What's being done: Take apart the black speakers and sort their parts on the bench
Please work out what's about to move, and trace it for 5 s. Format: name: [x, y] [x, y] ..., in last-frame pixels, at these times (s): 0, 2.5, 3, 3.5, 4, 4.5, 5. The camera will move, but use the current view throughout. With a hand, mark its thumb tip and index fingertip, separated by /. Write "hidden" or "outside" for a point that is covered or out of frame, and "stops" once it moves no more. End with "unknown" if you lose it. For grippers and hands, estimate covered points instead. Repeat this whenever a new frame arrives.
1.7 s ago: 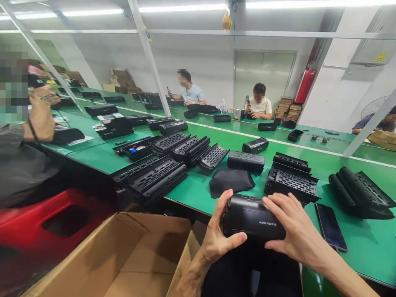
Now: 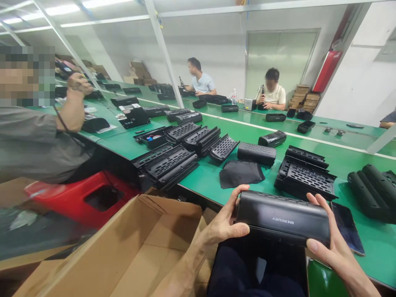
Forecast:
black Merkury speaker: [283, 219] outside hidden hidden hidden hidden hidden
black fabric sheet: [241, 174] [241, 174] [241, 174] [241, 173] [242, 173] [245, 179] [247, 187]
right hand: [310, 233]/[317, 196] outside unknown

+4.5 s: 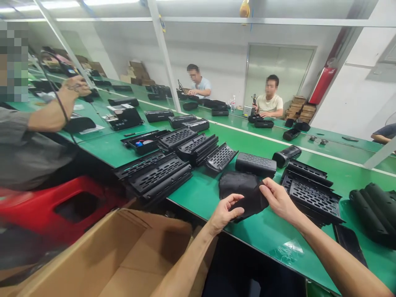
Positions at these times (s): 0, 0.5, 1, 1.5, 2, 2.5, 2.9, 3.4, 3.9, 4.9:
black fabric sheet: [245, 198] [247, 206] [275, 225] [304, 215] [307, 199] [316, 198] [289, 252] [277, 280] [283, 285] [280, 284]
black perforated grille panel: [313, 196] [313, 196] [313, 196] [313, 196] [313, 196] [316, 198] [287, 250] [276, 276] [281, 282] [278, 281]
left hand: [244, 209]/[244, 198] [233, 196]/[231, 197] [237, 197]/[234, 183] [285, 202]/[280, 203] [287, 182]/[282, 189] [291, 179]/[285, 178] [269, 227]/[262, 230] [254, 254]/[252, 252] [256, 281]/[259, 250] [254, 280]/[254, 251]
right hand: [260, 186]/[268, 195] [270, 199]/[267, 205] [283, 213]/[276, 214] [328, 215]/[325, 223] [331, 202]/[335, 206] [350, 198]/[347, 208] [319, 243]/[315, 249] [306, 264]/[304, 268] [313, 270]/[310, 269] [309, 289]/[303, 270]

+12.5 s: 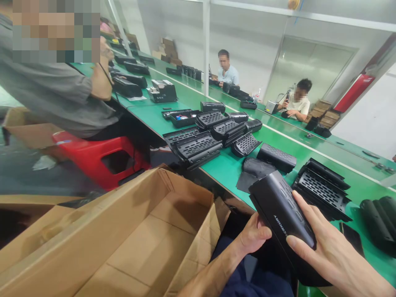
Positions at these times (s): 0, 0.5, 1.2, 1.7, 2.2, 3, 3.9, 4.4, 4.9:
black Merkury speaker: [283, 221] [282, 216] [296, 202] [303, 215] [307, 228] [285, 278] outside outside [267, 286]
left hand: [274, 235]/[285, 214] [276, 230]/[283, 210] [268, 202]/[264, 164] [264, 221]/[268, 171] [280, 251]/[263, 189] [258, 275]/[252, 231] outside/[243, 264] outside/[242, 262] [248, 279]/[244, 252]
right hand: [293, 232]/[292, 190] [292, 231]/[291, 188] [306, 232]/[331, 214] [331, 250]/[340, 210] [299, 238]/[295, 198] outside/[311, 269] outside outside/[290, 293] outside/[289, 281]

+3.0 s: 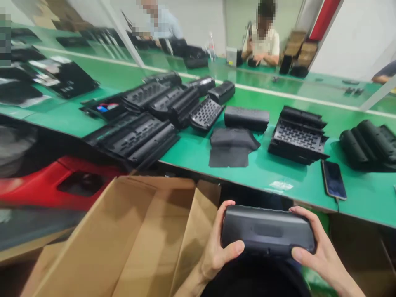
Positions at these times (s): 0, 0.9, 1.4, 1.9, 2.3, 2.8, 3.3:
black Merkury speaker: [267, 232] [263, 252] [260, 247] [261, 235] [260, 235] [260, 232] [263, 241]
left hand: [237, 243]/[231, 202] [239, 257]/[237, 226] [239, 255]/[237, 225] [241, 238]/[237, 217] [237, 228]/[239, 217] [238, 233]/[237, 215] [239, 260]/[236, 219]
right hand: [293, 246]/[294, 212] [286, 262]/[286, 235] [284, 260]/[283, 230] [282, 244]/[281, 222] [282, 226]/[279, 216] [283, 234]/[280, 219] [287, 253]/[286, 223]

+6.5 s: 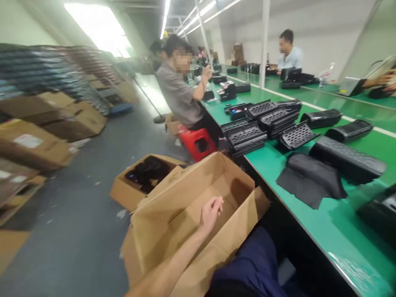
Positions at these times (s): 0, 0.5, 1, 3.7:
black fabric sheet: [300, 187] [300, 187] [302, 191] [282, 222]
left hand: [223, 197]/[224, 209] [231, 195]/[229, 201] [298, 192]/[294, 193] [280, 214]/[284, 217]

